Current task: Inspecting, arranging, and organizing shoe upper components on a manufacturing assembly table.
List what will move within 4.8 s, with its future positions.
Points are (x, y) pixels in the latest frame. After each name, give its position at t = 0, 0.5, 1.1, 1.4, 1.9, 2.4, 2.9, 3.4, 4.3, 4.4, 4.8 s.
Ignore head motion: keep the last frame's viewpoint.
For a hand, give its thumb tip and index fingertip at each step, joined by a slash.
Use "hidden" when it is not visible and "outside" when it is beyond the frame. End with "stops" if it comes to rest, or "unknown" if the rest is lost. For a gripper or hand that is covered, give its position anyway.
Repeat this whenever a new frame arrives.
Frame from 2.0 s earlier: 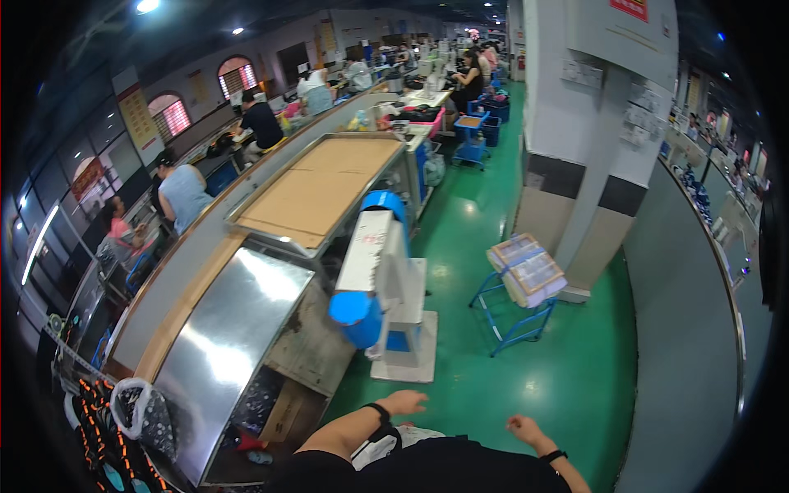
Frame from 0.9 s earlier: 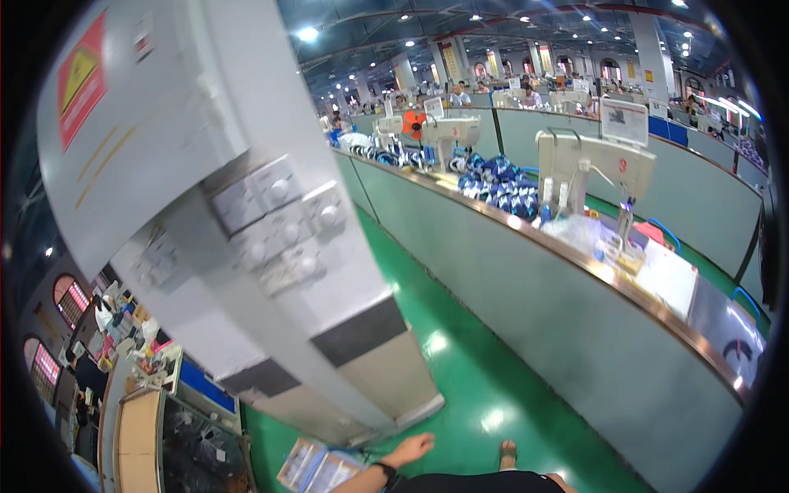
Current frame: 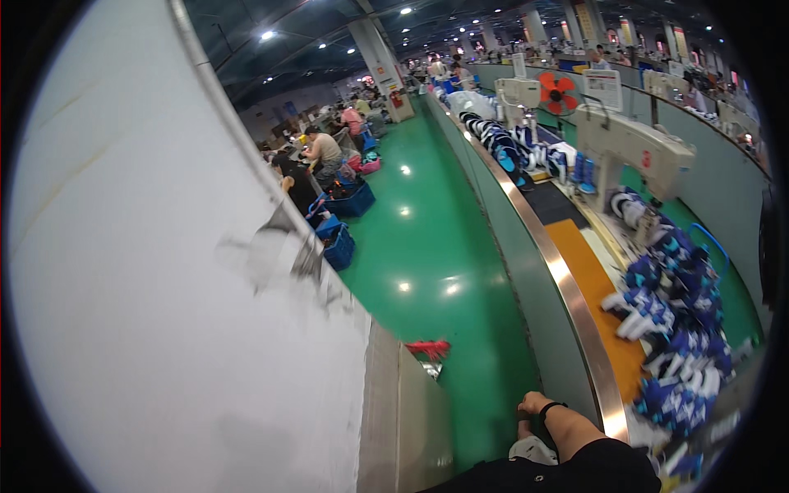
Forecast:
left hand: (387, 477)/(386, 472) (399, 371)/(395, 371) (415, 224)/(414, 227) (407, 241)/(405, 244) (383, 196)/(384, 198) (381, 187)/(380, 191) (373, 169)/(373, 172) (379, 148)/(379, 149) (375, 135)/(375, 137) (381, 142)/(381, 144) (392, 147)/(393, 148)
right hand: (517, 407)/(521, 405) (474, 308)/(476, 309) (501, 245)/(504, 247) (465, 203)/(467, 205) (439, 174)/(438, 175) (425, 157)/(426, 159) (419, 149)/(420, 151) (411, 133)/(412, 136) (392, 130)/(393, 130) stops

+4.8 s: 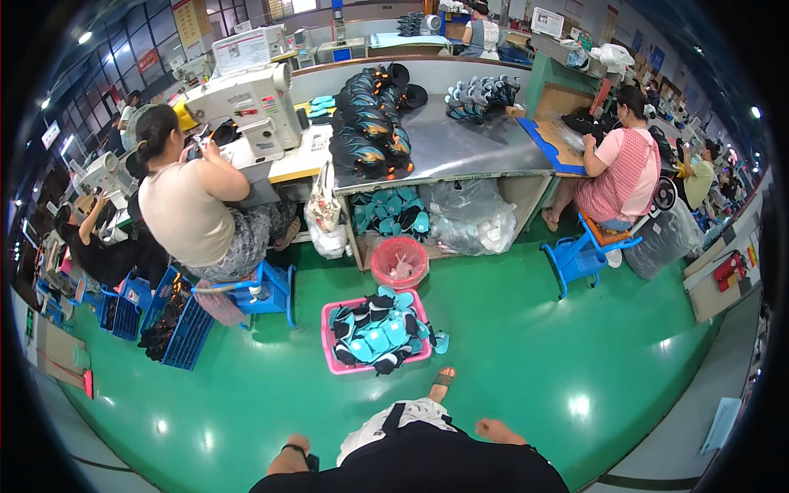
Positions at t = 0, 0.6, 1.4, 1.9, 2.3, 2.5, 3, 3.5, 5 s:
long stack of black, teal and orange shoe uppers: (355, 117) (355, 117) (355, 117) (359, 102) (352, 112) (359, 115) (349, 133) (357, 115) (440, 148)
left hand: (310, 438)/(310, 441) (513, 252)/(510, 247) (390, 147)/(370, 161) (366, 111)/(334, 137) (365, 120)/(337, 134) (367, 119)/(340, 127) (365, 115)/(339, 128) (360, 117)/(341, 120) (435, 113)/(438, 119)
right hand: (475, 428)/(476, 423) (561, 353)/(559, 354) (459, 157)/(454, 159) (395, 85)/(399, 84) (374, 77)/(373, 79) (372, 78)/(372, 75) (367, 85)/(365, 85) (372, 81)/(368, 81) (459, 153)/(460, 165)

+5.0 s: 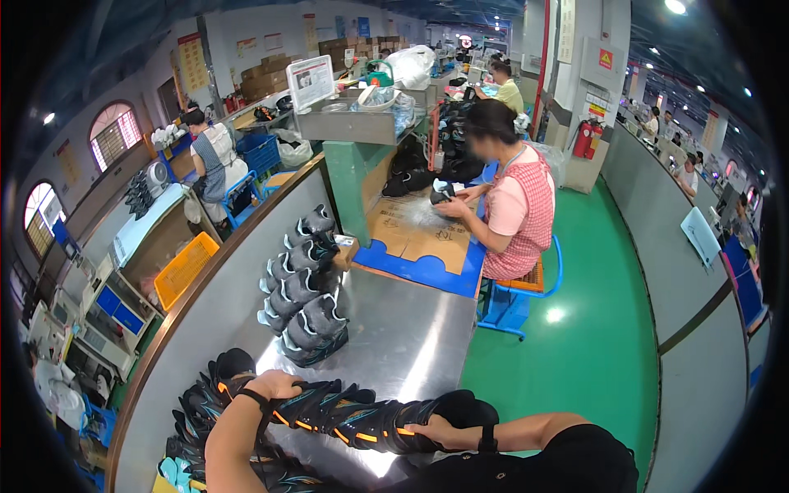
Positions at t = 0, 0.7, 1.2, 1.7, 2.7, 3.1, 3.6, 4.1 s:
long stack of black, teal and orange shoe uppers: (351, 417) (319, 395) (310, 400) (318, 387) (294, 414) stops
long stack of black, teal and orange shoe uppers: (279, 459) (279, 459) (279, 459) (279, 459) (258, 458) stops
left hand: (300, 391)/(303, 382) (287, 358)/(288, 358) (274, 369)/(268, 350) outside (329, 483)/outside (330, 487)/outside (329, 467)/outside (310, 464)/(286, 488)
right hand: (404, 427)/(408, 424) (386, 416)/(387, 409) (390, 416)/(390, 405) (401, 416)/(393, 402) (211, 390)/(231, 388) (216, 404)/(233, 393) (208, 408)/(213, 404) (206, 412)/(215, 410)

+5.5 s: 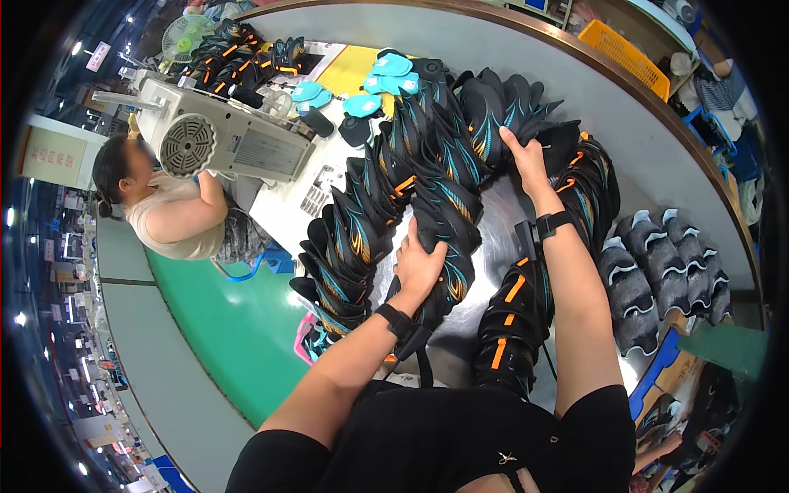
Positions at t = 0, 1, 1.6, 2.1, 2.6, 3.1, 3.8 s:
left hand: (443, 246)/(408, 220) (469, 264)/(408, 243) (432, 266)/(405, 238) (421, 281)/(394, 252) (419, 246)/(411, 233) (428, 246)/(419, 226) (468, 257)/(431, 227)
right hand: (502, 129)/(505, 131) (500, 127)/(503, 134) (498, 129)/(503, 142) (501, 130)/(503, 139) (500, 139)/(504, 143) (500, 144)/(503, 151) (473, 122)/(483, 121)

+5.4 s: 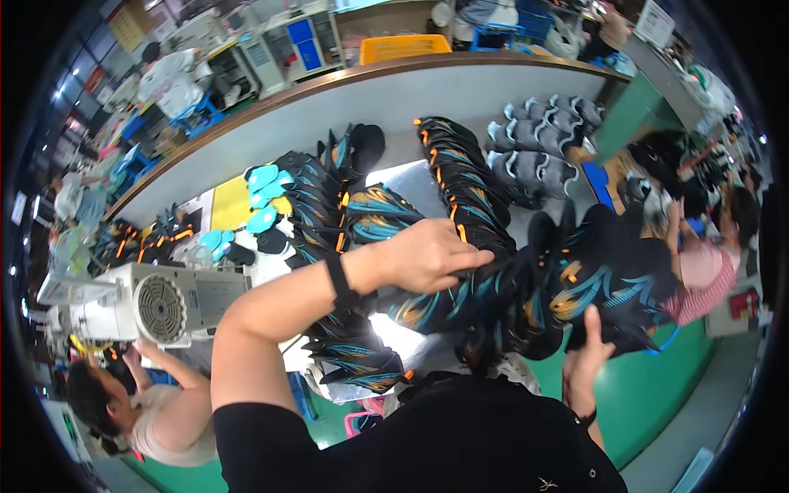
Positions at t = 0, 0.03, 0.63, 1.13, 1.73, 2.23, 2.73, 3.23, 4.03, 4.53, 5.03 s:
long stack of black, teal and orange shoe uppers: (536, 290) (525, 296) (481, 316) (477, 313) (471, 317) (488, 316) (495, 304) (446, 297) (427, 255) (438, 277) (430, 253)
short stack of black, teal and orange shoe uppers: (382, 213) (382, 213) (408, 212) (397, 198) (392, 168) (408, 177) (408, 177) (408, 177) (408, 177) hidden hidden
left hand: (449, 278)/(488, 254) (450, 278)/(486, 258) (428, 223)/(449, 236) (412, 254)/(441, 255) (420, 195)/(443, 187) (458, 355)/(438, 298) (438, 312)/(447, 292) (425, 259)/(441, 261) (416, 295)/(435, 259) (438, 325)/(463, 313) (434, 310)/(462, 291)
right hand: (593, 306)/(604, 294) (579, 312)/(590, 304) (536, 340)/(541, 332) (536, 336)/(538, 327) (532, 339)/(534, 330) (530, 335)/(538, 326) (518, 331)/(520, 319) (473, 361)/(453, 354) (429, 350)/(428, 350) (463, 389)/(462, 371) (488, 435)/(488, 433)

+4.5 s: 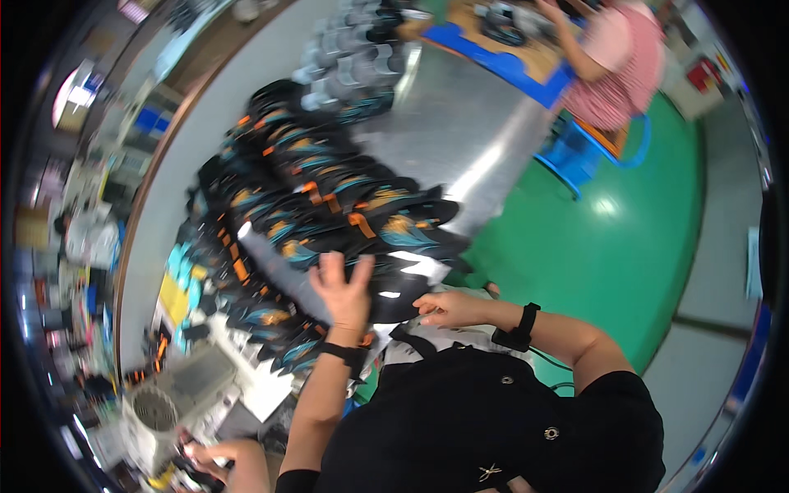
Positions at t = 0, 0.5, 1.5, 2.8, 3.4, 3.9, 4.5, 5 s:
long stack of black, teal and orange shoe uppers: (320, 240) (300, 226) stops
long stack of black, teal and orange shoe uppers: (240, 290) hidden hidden (250, 306) (247, 264) (240, 281) (233, 292) (235, 206)
single black shoe upper: hidden (573, 316) (530, 322) (279, 158) hidden hidden hidden hidden
left hand: (357, 280)/(363, 255) (340, 271)/(340, 239) (381, 327)/(375, 318) (324, 349)/(306, 376) (303, 305)/(274, 341) (296, 320)/(274, 343) (292, 356)/(278, 356) (246, 364)/(230, 346)
right hand: (422, 323)/(414, 304) (515, 333)/(516, 330) (513, 334)/(517, 333) (312, 188)/(306, 179) (210, 205)/(215, 183) (190, 237)/(199, 224) (182, 255)/(184, 244) (184, 138)/(196, 111)

